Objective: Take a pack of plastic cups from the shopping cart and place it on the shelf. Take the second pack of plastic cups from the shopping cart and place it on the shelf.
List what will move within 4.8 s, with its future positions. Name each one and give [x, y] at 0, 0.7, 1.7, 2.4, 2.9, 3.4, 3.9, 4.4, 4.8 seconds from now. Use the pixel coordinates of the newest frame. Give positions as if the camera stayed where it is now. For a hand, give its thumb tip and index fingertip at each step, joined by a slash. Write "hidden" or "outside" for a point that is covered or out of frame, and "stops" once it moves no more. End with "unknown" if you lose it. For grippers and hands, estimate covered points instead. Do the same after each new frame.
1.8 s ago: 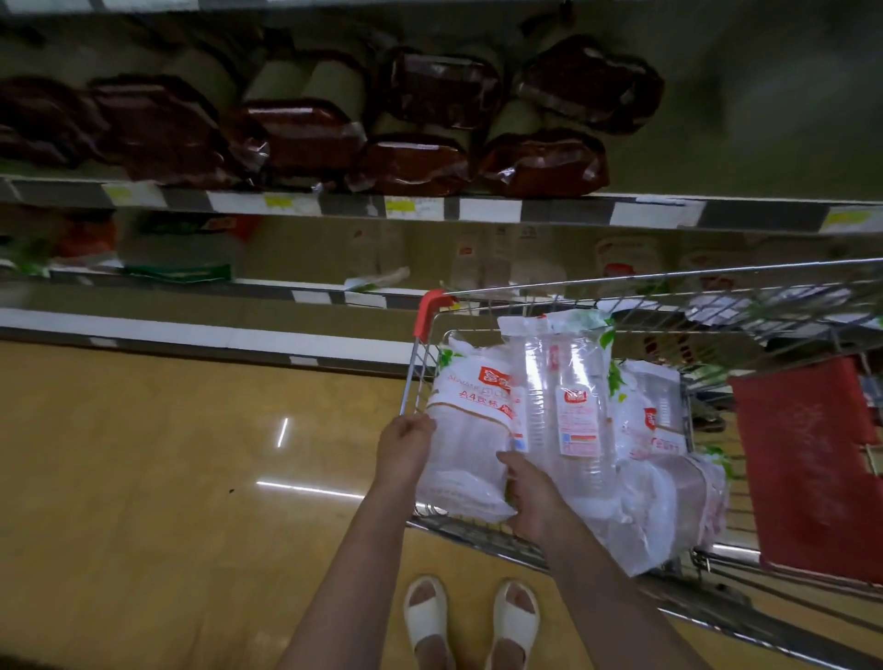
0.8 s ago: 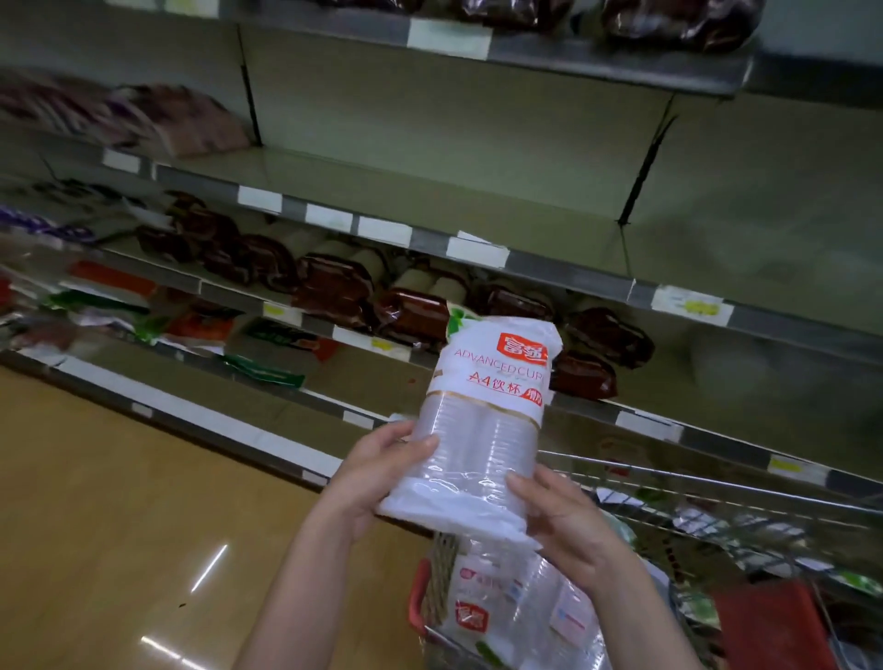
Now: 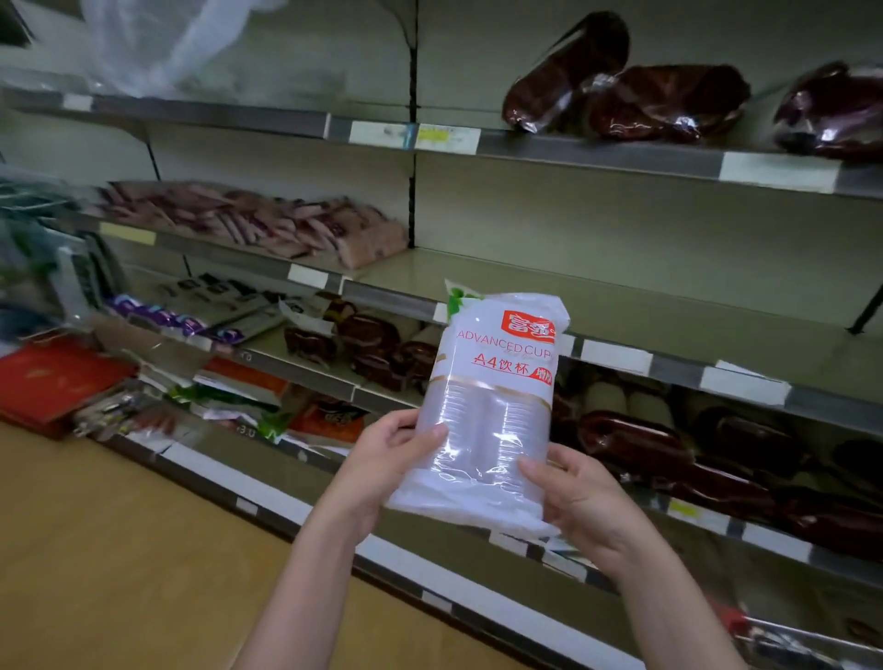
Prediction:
white pack of clear plastic cups: [490, 410] [432, 228] [438, 218] [459, 172] stops
left hand: [449, 432]/[441, 418] [412, 239]/[398, 253] [424, 232]/[418, 232] [499, 342]/[482, 321] [611, 505]/[600, 486] outside/[777, 663] outside outside outside
right hand: [515, 469]/[505, 450] [441, 262]/[443, 262] [451, 244]/[479, 241] [544, 366]/[556, 353] [676, 598]/[688, 602] outside outside outside outside

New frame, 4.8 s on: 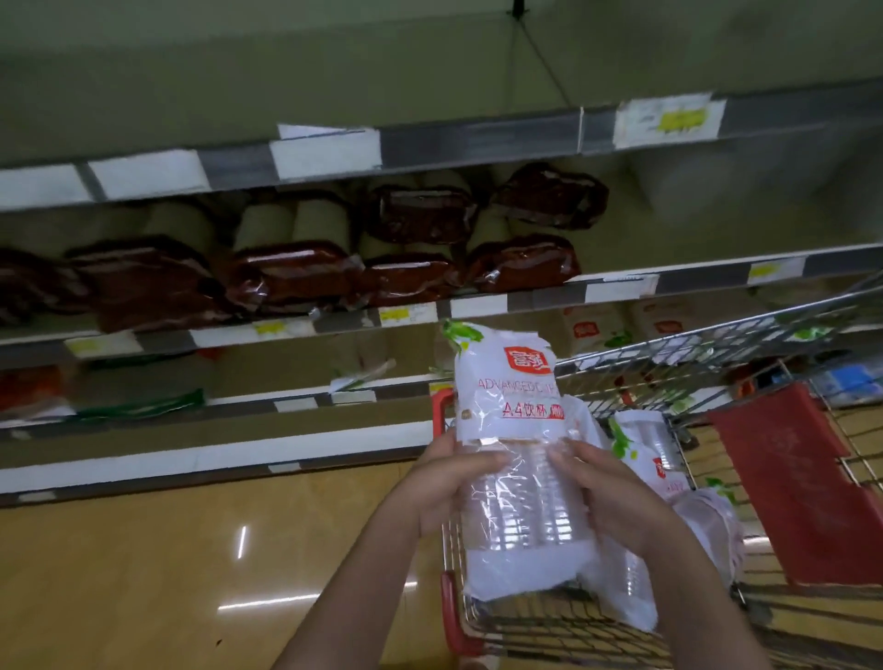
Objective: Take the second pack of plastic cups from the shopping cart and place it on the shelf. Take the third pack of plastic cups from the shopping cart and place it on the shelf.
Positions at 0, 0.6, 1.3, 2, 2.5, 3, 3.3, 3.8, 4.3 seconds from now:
white pack of clear plastic cups: [517, 460] [147, 343] outside outside outside outside stops
white pack of clear plastic cups: [585, 428] [585, 428] [585, 428] [585, 428] [585, 428] [585, 428] [585, 428] [585, 428] [578, 460]
left hand: [511, 469]/[506, 436] [55, 369]/[82, 336] outside outside outside outside [263, 387]/[282, 358] [503, 468]/[511, 459] [569, 467]/[556, 473]
right hand: [546, 455]/[534, 447] [69, 417]/[153, 333] outside outside outside outside/[69, 273] [290, 451]/[320, 436] [569, 499]/[583, 494] [602, 492]/[604, 495]

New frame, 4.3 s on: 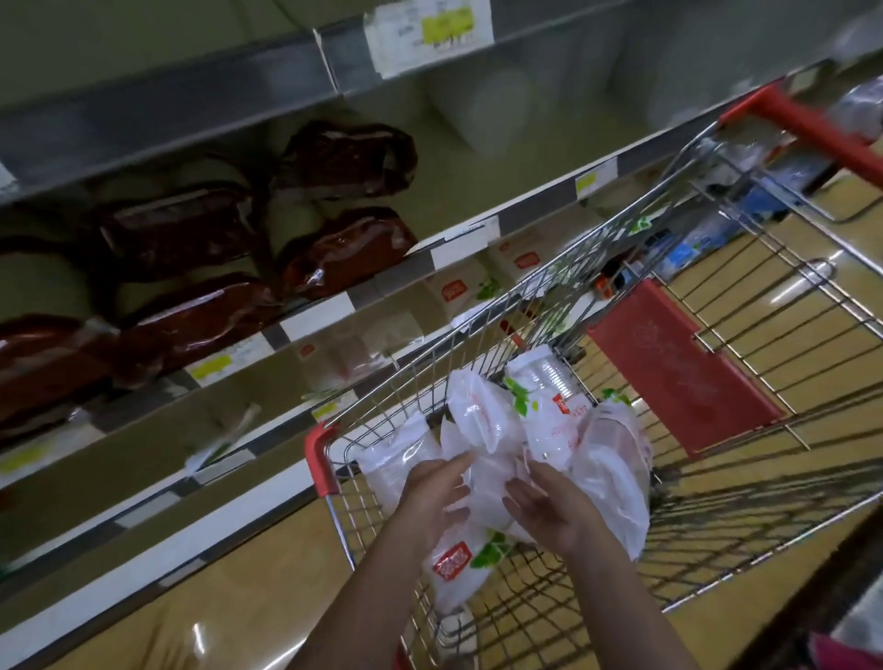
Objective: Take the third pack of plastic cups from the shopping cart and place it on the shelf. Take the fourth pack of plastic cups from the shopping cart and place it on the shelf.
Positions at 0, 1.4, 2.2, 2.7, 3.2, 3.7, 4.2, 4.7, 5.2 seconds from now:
white pack of clear plastic cups: [487, 435] [313, 477] hidden outside outside outside stops
white pack of clear plastic cups: [611, 472] [611, 472] [611, 472] [611, 472] [611, 472] [611, 472] [611, 472] [611, 472] [583, 491]
left hand: [477, 457]/[468, 467] [168, 614]/[181, 477] unknown
right hand: [518, 464]/[522, 467] outside/[329, 471] unknown

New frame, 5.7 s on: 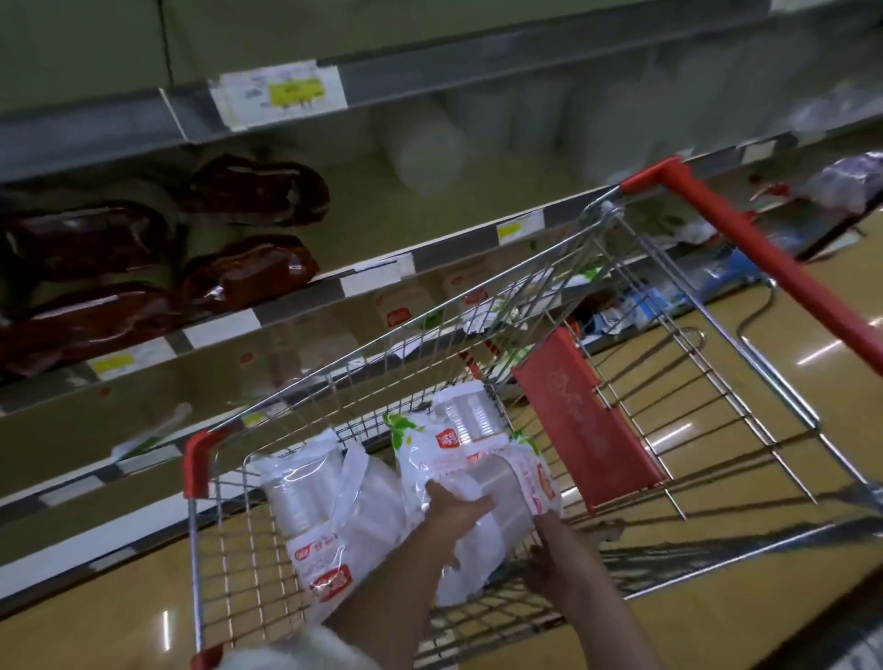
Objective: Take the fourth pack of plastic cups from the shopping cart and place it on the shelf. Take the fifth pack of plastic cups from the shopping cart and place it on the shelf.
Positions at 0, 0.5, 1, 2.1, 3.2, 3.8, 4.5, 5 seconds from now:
white pack of clear plastic cups: [493, 514] [509, 509] [384, 414] outside outside stops
left hand: [499, 488]/[432, 481] [494, 493]/[453, 490] [313, 493]/[308, 470] outside outside outside [98, 584]/[116, 597] [239, 504]/[257, 508]
right hand: [522, 522]/[517, 517] [524, 513]/[514, 511] [358, 482]/[365, 451] outside outside outside [326, 578]/[318, 595] unknown

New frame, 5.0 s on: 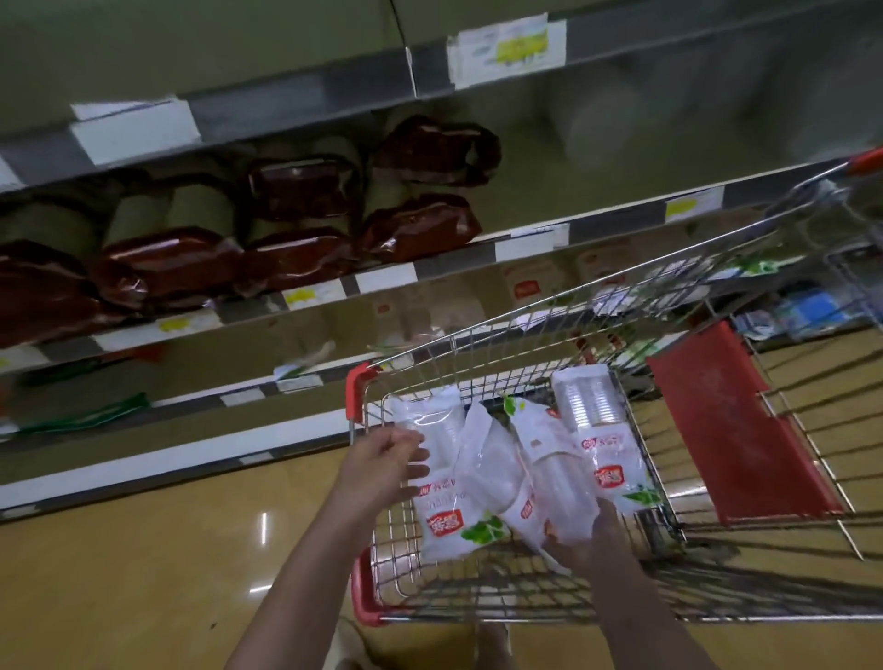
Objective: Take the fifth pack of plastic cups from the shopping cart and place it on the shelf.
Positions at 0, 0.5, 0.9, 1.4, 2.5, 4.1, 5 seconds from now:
white pack of clear plastic cups: [547, 458] [558, 456] [562, 442] [489, 436] outside outside outside
left hand: [413, 434]/[427, 441] [405, 428]/[417, 436] [470, 440]/[454, 448] [513, 454]/[484, 432] outside outside [280, 496]/[286, 492]

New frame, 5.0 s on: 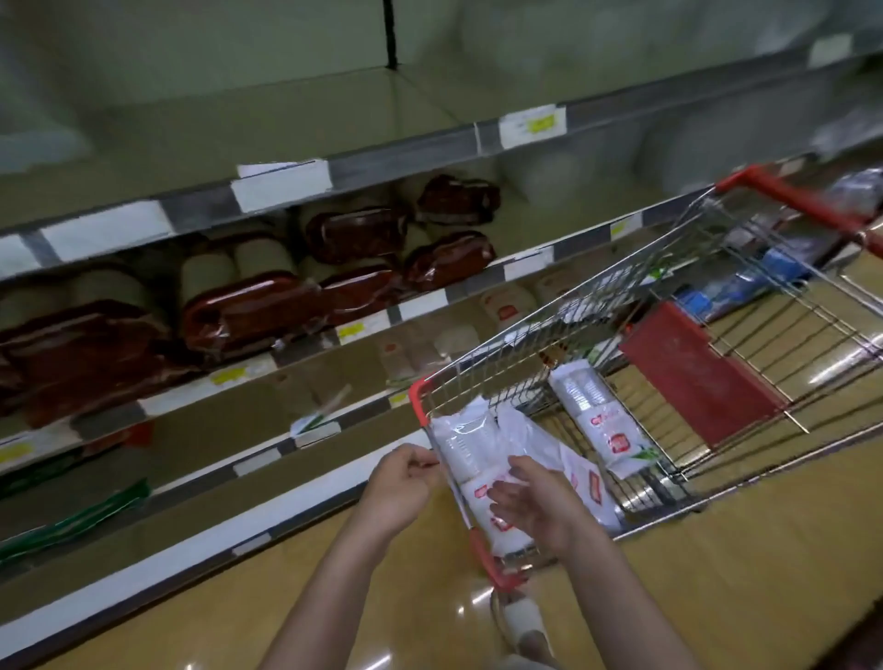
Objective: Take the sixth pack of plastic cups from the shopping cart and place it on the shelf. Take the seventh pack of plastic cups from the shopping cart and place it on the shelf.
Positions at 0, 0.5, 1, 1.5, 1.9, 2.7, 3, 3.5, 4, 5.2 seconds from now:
white pack of clear plastic cups: [559, 466] [563, 446] [566, 431] [537, 364] [313, 348] outside outside outside stops
white pack of clear plastic cups: [483, 474] [483, 474] [483, 474] [483, 474] [483, 474] [483, 474] [483, 474] [483, 474] [483, 474] [499, 462]
left hand: [442, 462]/[442, 460] [502, 416]/[507, 415] [496, 426]/[499, 425] [484, 375]/[462, 374] [307, 432]/[285, 372] outside outside outside [129, 407]/[99, 366] [515, 458]/[499, 459]

